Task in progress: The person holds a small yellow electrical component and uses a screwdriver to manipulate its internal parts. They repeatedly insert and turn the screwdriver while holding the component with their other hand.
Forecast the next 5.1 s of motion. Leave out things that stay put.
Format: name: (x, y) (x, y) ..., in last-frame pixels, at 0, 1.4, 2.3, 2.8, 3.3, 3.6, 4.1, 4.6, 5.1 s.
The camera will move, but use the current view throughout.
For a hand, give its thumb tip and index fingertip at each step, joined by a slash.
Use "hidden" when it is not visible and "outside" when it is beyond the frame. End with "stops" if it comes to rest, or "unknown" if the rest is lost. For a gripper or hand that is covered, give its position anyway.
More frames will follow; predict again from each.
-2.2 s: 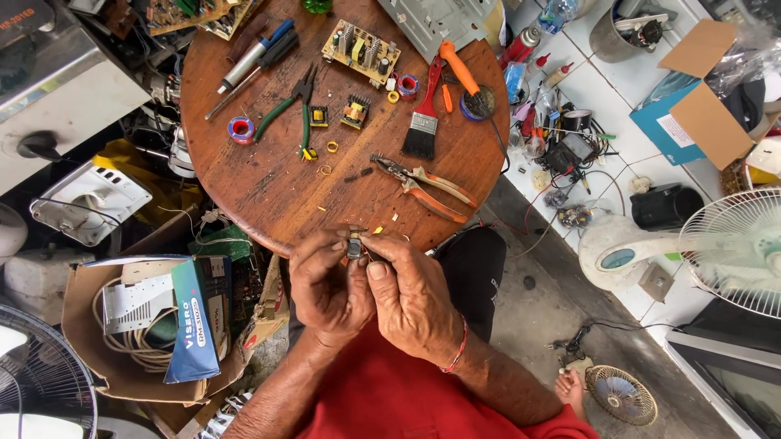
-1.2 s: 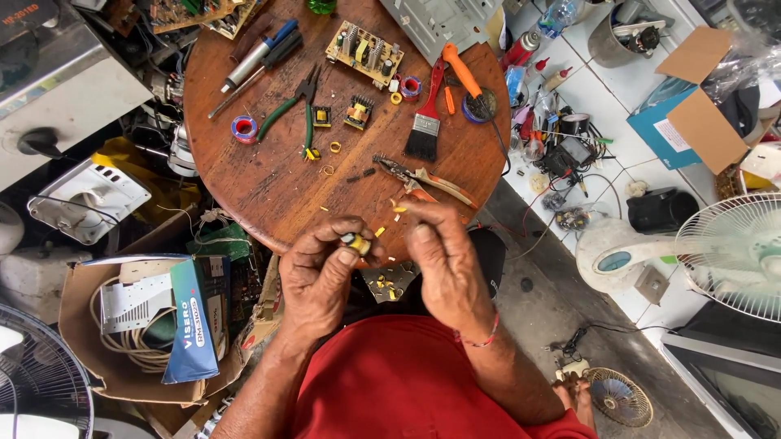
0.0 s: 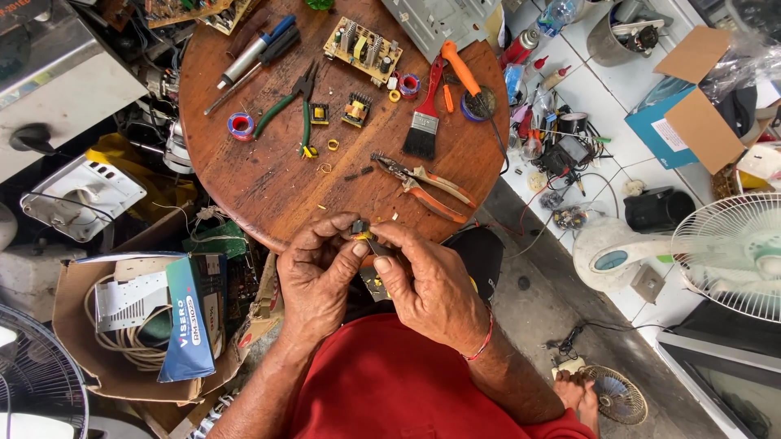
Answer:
small yellow and black transformer: (361, 233) (364, 239) (356, 232) (352, 234) (355, 236) (361, 238) (372, 239) (360, 230) (336, 193)
yellow-handled utility knife: (381, 249) (383, 253) (390, 253) (387, 254) (415, 255) (403, 254) (403, 244) (426, 287) (410, 287)
left hand: (369, 244)/(354, 221) (367, 249)/(352, 228) (357, 239)/(352, 212) (348, 242)/(351, 215) (352, 241)/(355, 217) (362, 247)/(361, 223) (370, 246)/(379, 226) (353, 234)/(366, 215) (330, 207)/(331, 178)
right hand: (375, 255)/(367, 225) (384, 258)/(370, 233) (387, 261)/(378, 236) (374, 260)/(370, 238) (362, 275)/(383, 220) (369, 242)/(371, 226) (391, 233)/(387, 226) (413, 260)/(412, 240) (413, 278)/(397, 244)

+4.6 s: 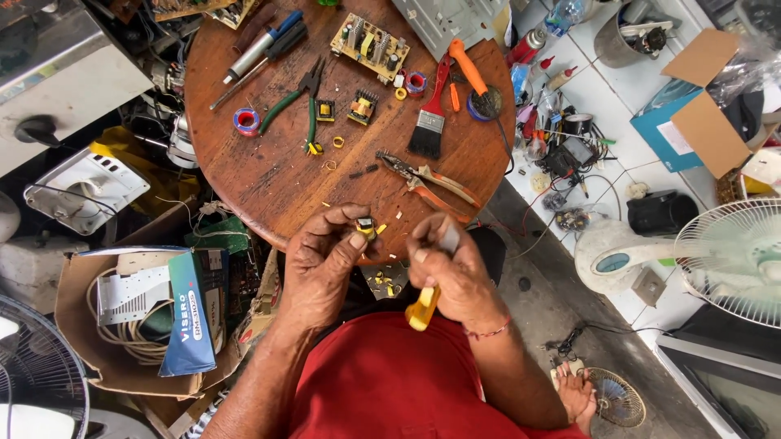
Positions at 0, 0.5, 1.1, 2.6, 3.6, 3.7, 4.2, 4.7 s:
small yellow and black transformer: (366, 228) (343, 191) (347, 195) (349, 207) (356, 207) (360, 209) (363, 213) (356, 214)
yellow-handled utility knife: (431, 287) (415, 286) (375, 234) (369, 238) (390, 235) (388, 237) (378, 241) (377, 242)
left hand: (360, 232)/(372, 213) (337, 205)/(338, 175) (348, 211)/(339, 173) (352, 220)/(339, 200) (350, 218)/(346, 209) (352, 219)/(348, 212) (362, 226)/(349, 218) (358, 227)/(344, 223)
right hand: (418, 259)/(418, 239) (418, 277)/(403, 243) (373, 246)/(350, 202) (375, 251)/(355, 212) (391, 245)/(379, 203) (386, 248)/(378, 213) (390, 252)/(378, 212) (379, 252)/(367, 217)

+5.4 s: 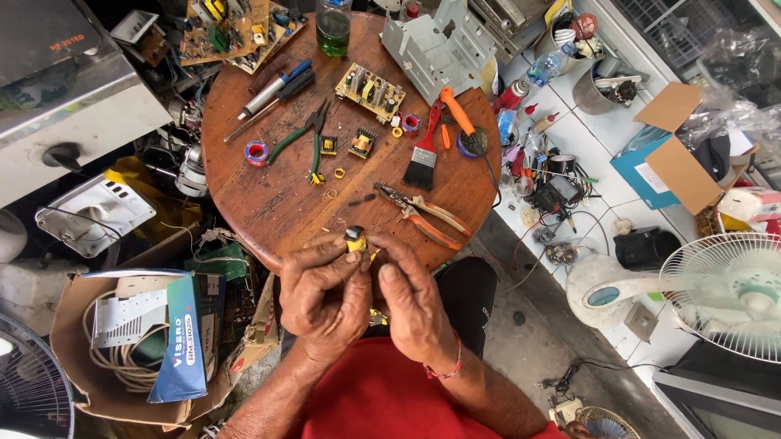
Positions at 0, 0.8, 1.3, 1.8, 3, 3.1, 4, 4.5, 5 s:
small yellow and black transformer: (355, 240) (352, 242) (349, 239) (359, 237) (357, 243) (359, 243) (353, 250) (351, 251) (349, 259)
yellow-handled utility knife: (379, 265) (388, 251) (407, 240) (378, 259) (376, 262) (377, 262) (373, 273) (384, 265) (384, 268)
left hand: (364, 263)/(355, 259) (343, 247)/(338, 217) (340, 254)/(346, 219) (363, 251)/(348, 216) (360, 257)/(346, 242) (360, 257)/(347, 241) (361, 254)/(354, 240) (353, 259)/(349, 236) (357, 264)/(350, 249)
right hand: (388, 270)/(368, 239) (401, 258)/(382, 225) (413, 249)/(391, 209) (381, 270)/(367, 234) (381, 272)/(366, 235) (382, 273)/(366, 235) (390, 268)/(360, 240) (393, 272)/(366, 242) (393, 273)/(368, 246)

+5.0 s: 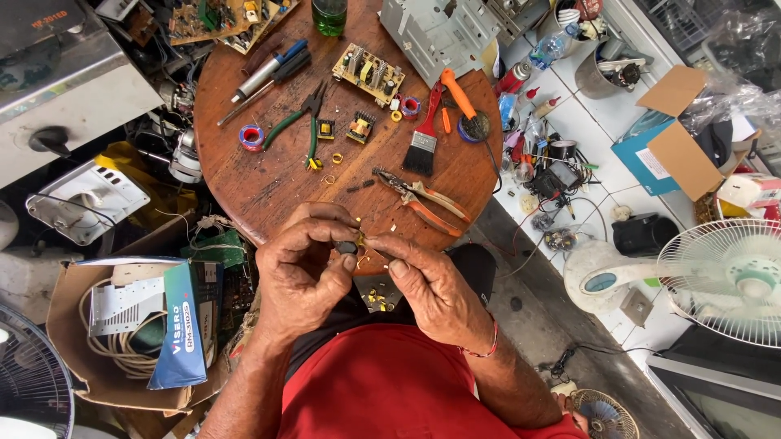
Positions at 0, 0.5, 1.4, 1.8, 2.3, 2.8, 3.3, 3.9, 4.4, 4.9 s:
small yellow and black transformer: (348, 246) (355, 239) (345, 226) (347, 221) (345, 221) (350, 226) (350, 232) (357, 231) stops
yellow-handled utility knife: (384, 256) (399, 262) (431, 247) (399, 249) (382, 253) (373, 239) (365, 245) (373, 242) (370, 246) (370, 248)
left hand: (356, 252)/(349, 237) (361, 244)/(356, 230) (327, 227)/(340, 210) (332, 234)/(341, 210) (340, 234)/(336, 213) (342, 240)/(342, 221) (342, 241)/(344, 225) (349, 239)/(348, 225) (348, 245)/(345, 232) (367, 240)/(352, 235)
right hand: (393, 261)/(367, 233) (371, 250)/(367, 232) (404, 230)/(391, 221) (400, 259)/(389, 214) (383, 262)/(369, 250) (379, 245)/(373, 255) (371, 250)/(368, 266) (379, 245)/(374, 263) (375, 251)/(374, 265) (373, 253)/(378, 269)

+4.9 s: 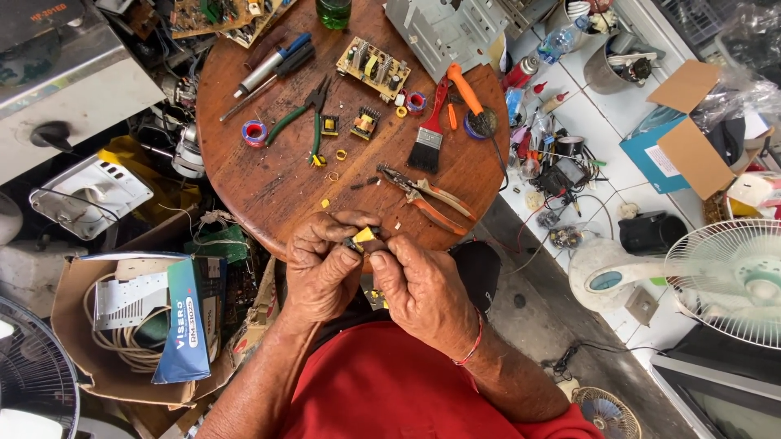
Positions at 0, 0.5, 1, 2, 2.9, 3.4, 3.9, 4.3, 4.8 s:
small yellow and black transformer: (362, 237) (365, 230) (353, 233) (344, 252) (343, 250) (352, 244) (357, 239) (351, 234) (368, 227)
yellow-handled utility knife: (375, 249) (383, 249) (406, 264) (362, 264) (359, 265) (376, 256) (394, 246) (399, 246) (403, 231)
left hand: (372, 241)/(357, 236) (366, 252)/(347, 239) (330, 236)/(345, 219) (323, 242)/(345, 233) (334, 268)/(332, 247) (325, 252)/(349, 228) (343, 245)/(366, 220) (355, 242)/(360, 222) (357, 240)/(368, 212)
right hand: (378, 254)/(383, 270) (383, 246)/(377, 274) (401, 266)/(387, 230) (366, 278)/(358, 233) (364, 281)/(353, 239) (388, 262)/(364, 230) (406, 247)/(379, 214) (421, 255)/(392, 224) (410, 240)/(393, 202)

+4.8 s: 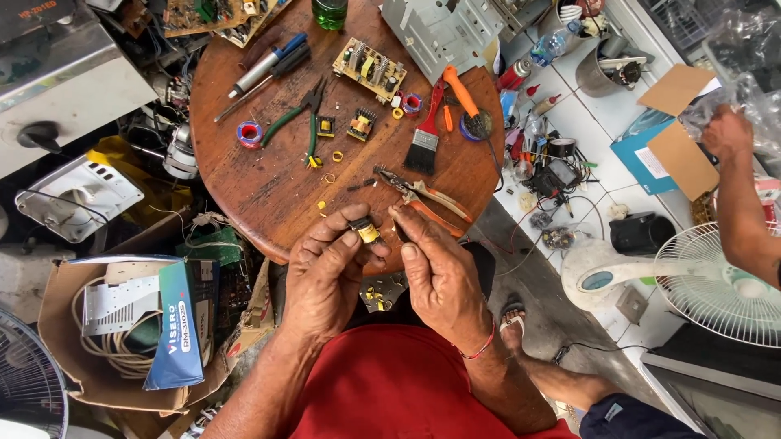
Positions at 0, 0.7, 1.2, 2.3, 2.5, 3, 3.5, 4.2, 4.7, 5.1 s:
small yellow and black transformer: (366, 230) (365, 231) (370, 237) (376, 249) (375, 252) (381, 250) (379, 252) (376, 238) stops
yellow-handled utility knife: (402, 234) (385, 250) (389, 251) (405, 257) (411, 255) (418, 253) (431, 252) (427, 238) (400, 257) (402, 256)
left hand: (354, 243)/(365, 215) (356, 235)/(357, 220) (368, 248)/(357, 240) (375, 253)/(365, 236) (368, 257)/(364, 237) (382, 255)/(373, 233) (382, 264)/(373, 237) (372, 247)/(365, 222) (365, 243)/(361, 221) (366, 244)/(352, 225)
right hand: (409, 243)/(391, 205) (386, 263)/(382, 220) (394, 262)/(386, 231) (415, 259)/(392, 229) (421, 263)/(399, 239) (427, 262)/(403, 232) (444, 258)/(419, 228) (431, 242)/(415, 206) (405, 265)/(388, 229) (406, 262)/(390, 226)

